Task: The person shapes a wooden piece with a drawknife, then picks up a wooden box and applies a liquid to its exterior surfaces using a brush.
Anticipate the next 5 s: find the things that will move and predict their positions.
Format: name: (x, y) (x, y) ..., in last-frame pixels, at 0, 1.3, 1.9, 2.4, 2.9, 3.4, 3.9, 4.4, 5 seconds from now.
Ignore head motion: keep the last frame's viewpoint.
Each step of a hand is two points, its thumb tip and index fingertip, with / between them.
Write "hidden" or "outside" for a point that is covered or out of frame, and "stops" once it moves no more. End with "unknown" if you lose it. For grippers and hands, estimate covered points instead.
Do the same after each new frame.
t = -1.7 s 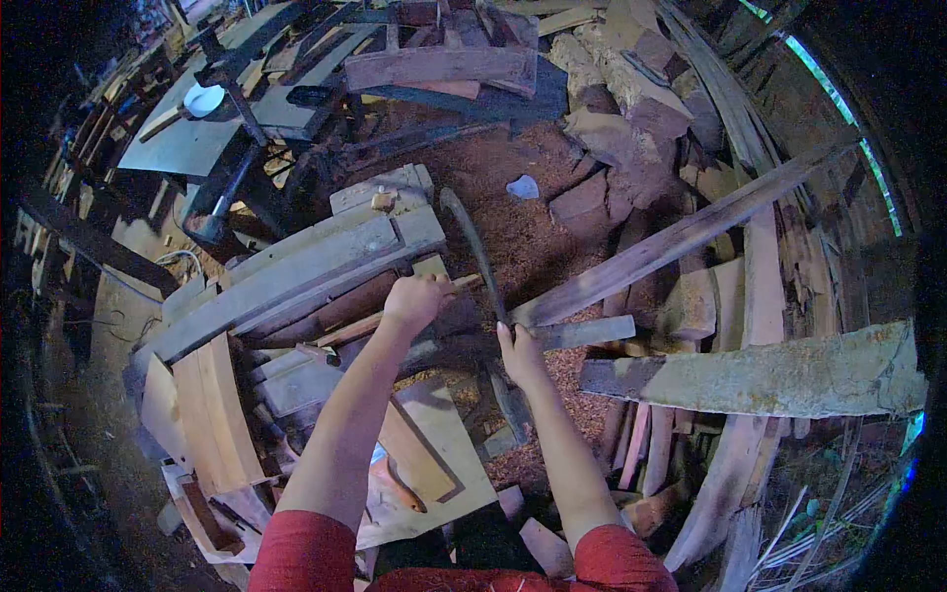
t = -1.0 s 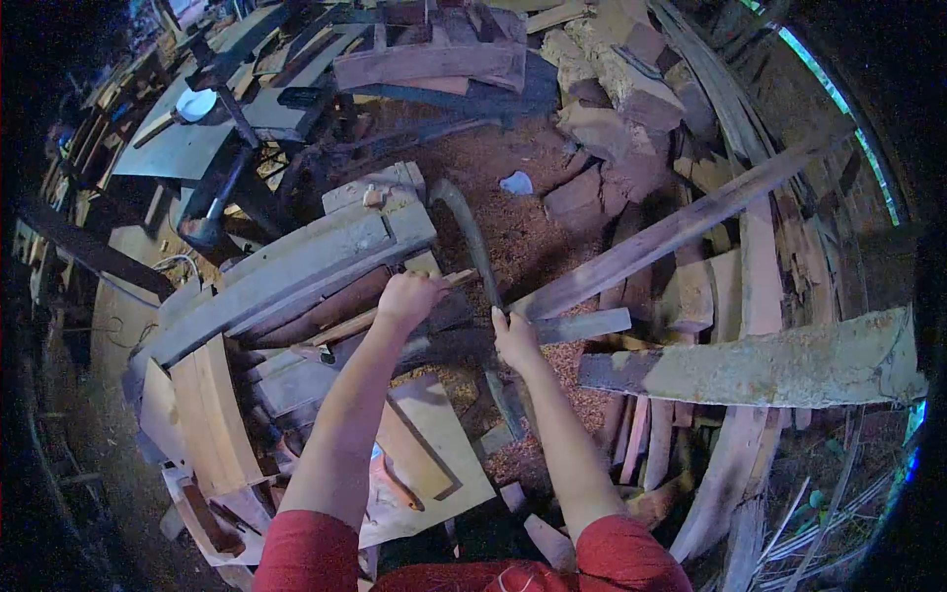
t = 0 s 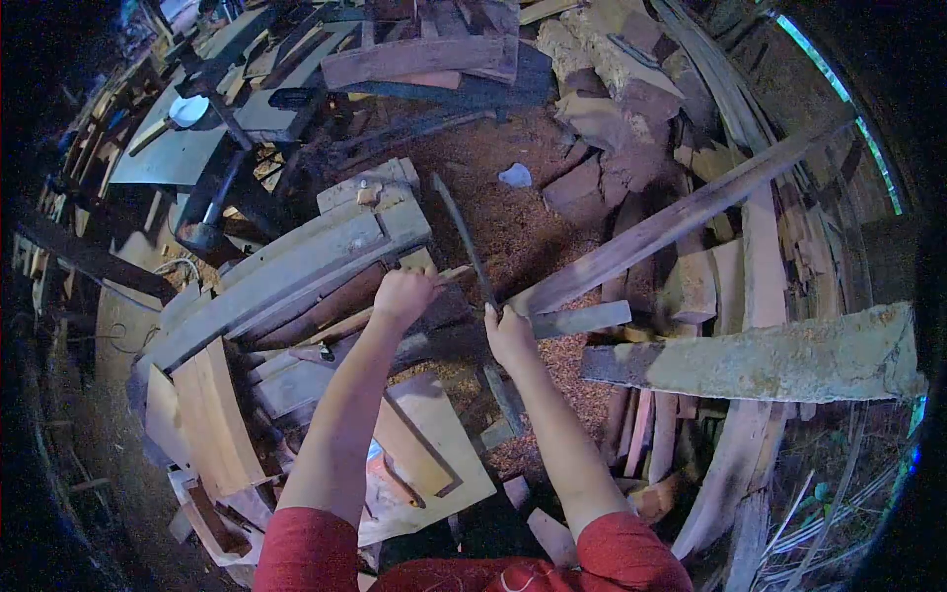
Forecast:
right hand: (490, 305)/(503, 314) (489, 309)/(506, 317) (487, 303)/(501, 314) (496, 300)/(491, 327) (498, 300)/(508, 314) (489, 307)/(503, 316) (499, 303)/(508, 314) (493, 312)/(490, 336) (494, 306)/(505, 317)

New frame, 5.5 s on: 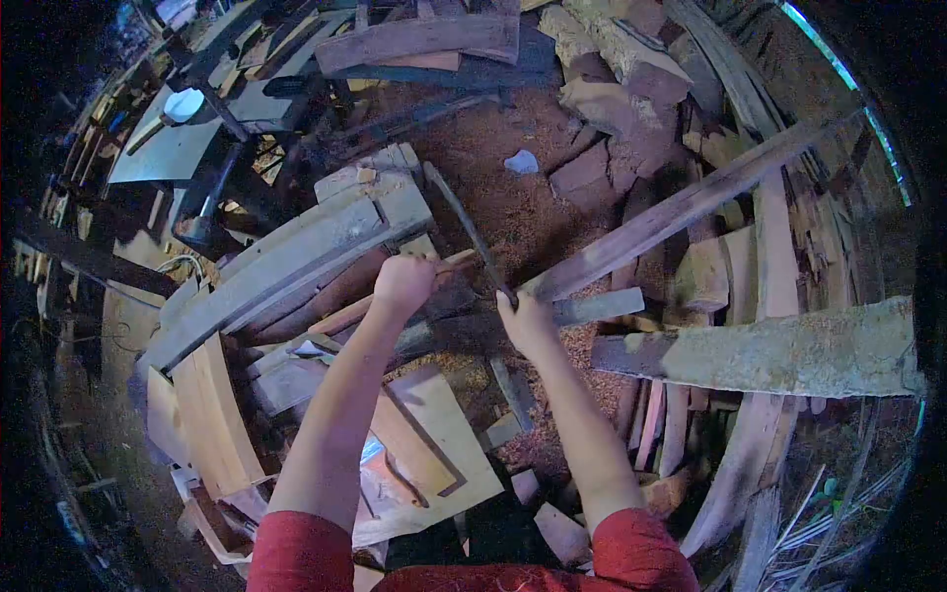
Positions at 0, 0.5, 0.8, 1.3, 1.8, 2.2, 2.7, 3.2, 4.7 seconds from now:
long-handled hooked machete: (502, 286) (508, 290) (506, 292) (534, 266) (505, 295) (511, 295) (506, 291) (502, 293) (529, 261)
right hand: (500, 294)/(515, 304) (503, 296)/(515, 306) (504, 297)/(518, 306) (521, 279)/(525, 300) (501, 302)/(515, 311) (509, 302)/(527, 308) (503, 295)/(517, 304) (500, 301)/(517, 313) (524, 274)/(538, 290)

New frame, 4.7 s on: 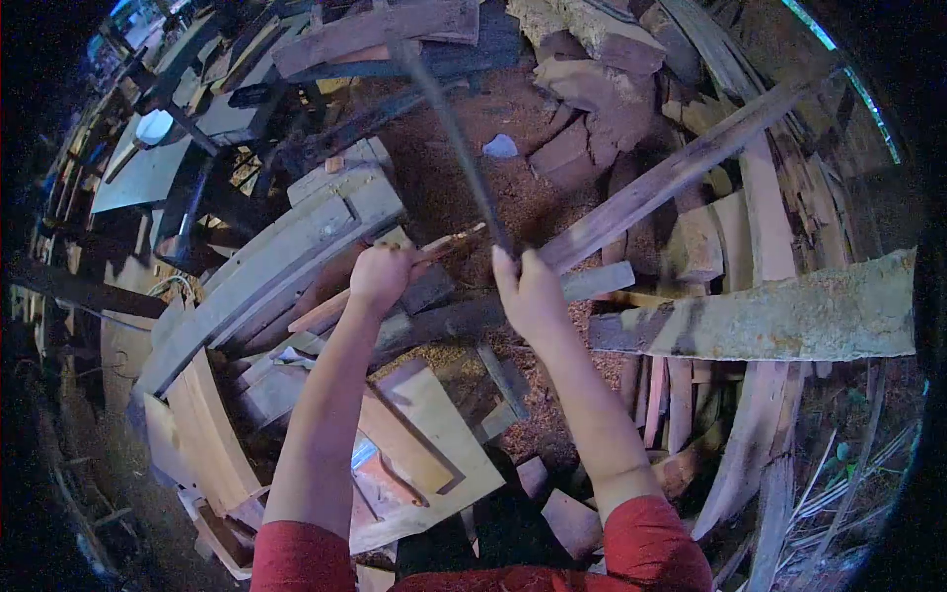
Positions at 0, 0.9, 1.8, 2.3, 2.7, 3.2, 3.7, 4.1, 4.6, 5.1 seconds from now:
long-handled hooked machete: (502, 241) (486, 270) (477, 277) (484, 264) (482, 272) (509, 242) (480, 271) (475, 272) (471, 279) (487, 274)
notched light wooden slat: (382, 278) (381, 282) (376, 284) (378, 284) (378, 284) (385, 278) (377, 281) (372, 286) (363, 275) (375, 266)
left hand: (423, 263)/(405, 255) (420, 265)/(399, 263) (426, 263)/(404, 260) (426, 264)/(405, 259) (430, 264)/(407, 258) (429, 263)/(404, 257) (429, 263)/(403, 261) (424, 267)/(400, 258) (411, 274)/(385, 244) (390, 263)/(390, 250)
right hand: (497, 255)/(515, 271) (484, 276)/(503, 291) (473, 283)/(487, 295) (490, 269)/(501, 284) (481, 278)/(482, 309) (506, 248)/(508, 277) (480, 280)/(493, 296) (475, 279)/(479, 307) (469, 288)/(474, 310) (481, 284)/(491, 304)

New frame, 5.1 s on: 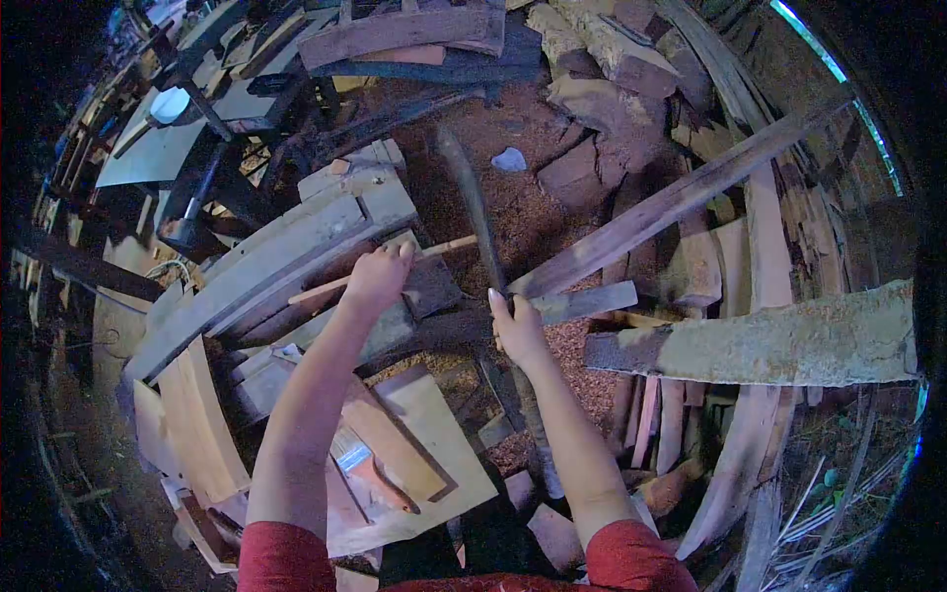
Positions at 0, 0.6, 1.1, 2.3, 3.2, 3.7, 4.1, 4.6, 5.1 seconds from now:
long-handled hooked machete: (497, 284) (483, 283) (509, 246) (491, 281) (479, 291) (477, 291) (508, 255) (484, 288) (496, 271)
notched light wooden slat: (385, 268) (377, 288) (385, 279) (381, 288) stops
left hand: (400, 266)/(401, 253) (425, 271)/(412, 255) (420, 267)/(412, 258) (430, 272)/(419, 261) (409, 277)/(407, 263) (414, 277)/(406, 263) (416, 276)/(403, 267) (414, 276)/(406, 266) (406, 276)/(405, 265)
right hand: (492, 293)/(498, 315) (481, 291)/(495, 310) (499, 256)/(510, 280) (488, 292)/(504, 306) (478, 299)/(496, 314) (472, 302)/(488, 314) (495, 269)/(506, 290) (479, 296)/(484, 318) (490, 281)/(508, 300)

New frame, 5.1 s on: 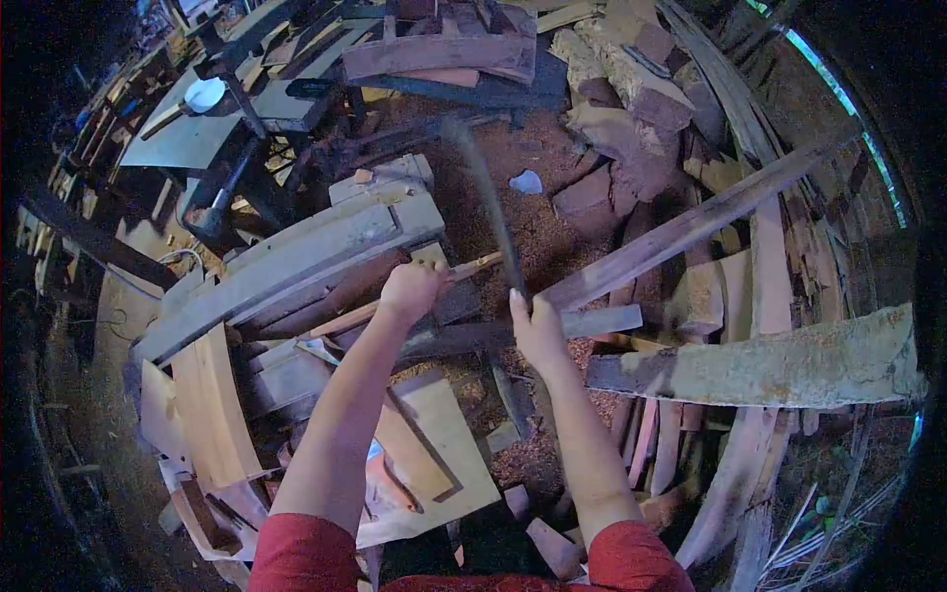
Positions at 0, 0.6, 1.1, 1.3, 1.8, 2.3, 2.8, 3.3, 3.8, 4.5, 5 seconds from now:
long-handled hooked machete: (518, 286) (499, 300) (503, 298) (531, 268) (502, 300) (500, 303) (509, 296) (505, 290) (500, 292) (506, 295) (507, 298)
left hand: (432, 285)/(431, 274) (446, 282)/(434, 271) (438, 286)/(431, 274) (439, 283)/(432, 272) (451, 281)/(438, 271) (442, 279)/(436, 271) (440, 280)/(435, 272) (434, 282)/(434, 273) (443, 277)/(434, 270) stops
right hand: (513, 294)/(526, 314) (498, 310)/(505, 325) (501, 306)/(513, 321) (525, 279)/(537, 299) (501, 309)/(514, 321) (495, 313)/(519, 317) (505, 306)/(516, 324) (503, 297)/(510, 313) (500, 295)/(505, 317) (505, 299)/(516, 314) (504, 305)/(521, 315)

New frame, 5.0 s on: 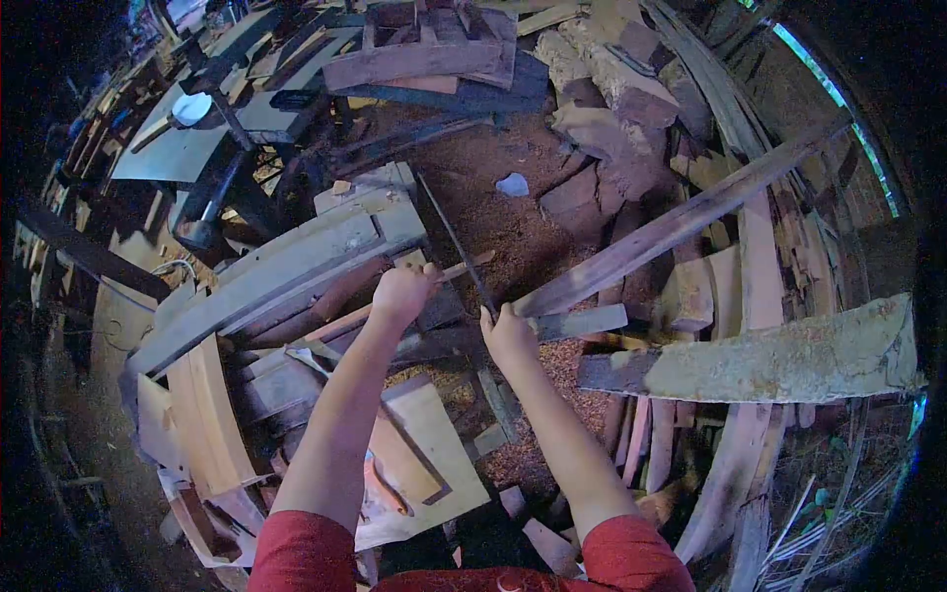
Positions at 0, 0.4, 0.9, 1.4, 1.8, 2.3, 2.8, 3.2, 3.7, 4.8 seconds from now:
long-handled hooked machete: (488, 302) (489, 299) (490, 295) (490, 295) (489, 309) (503, 359) (534, 376) (472, 374) (402, 399) (414, 430)
notched light wooden slat: (397, 299) (394, 299) (393, 297) (390, 299) (390, 306) (380, 322) (367, 319) (355, 330) stops
dark flat wooden strip: hidden hidden hidden hidden hidden (259, 518) (259, 518) (259, 518) (262, 522) (218, 573)
left hand: (426, 284)/(420, 276) (426, 282)/(420, 274) (431, 279)/(423, 271) (434, 280)/(422, 272) (432, 289)/(424, 278) (379, 325)/(374, 316) (360, 344)/(344, 315) (327, 518)/(323, 511) (288, 554)/(267, 550) outside
right hand: (485, 310)/(503, 318) (485, 306)/(500, 317) (488, 303)/(502, 314) (487, 302)/(497, 324) (484, 319)/(496, 328) (498, 375)/(511, 388) (539, 390)/(532, 407) (481, 388)/(487, 400) (398, 412)/(415, 408) (415, 452)/(427, 445)

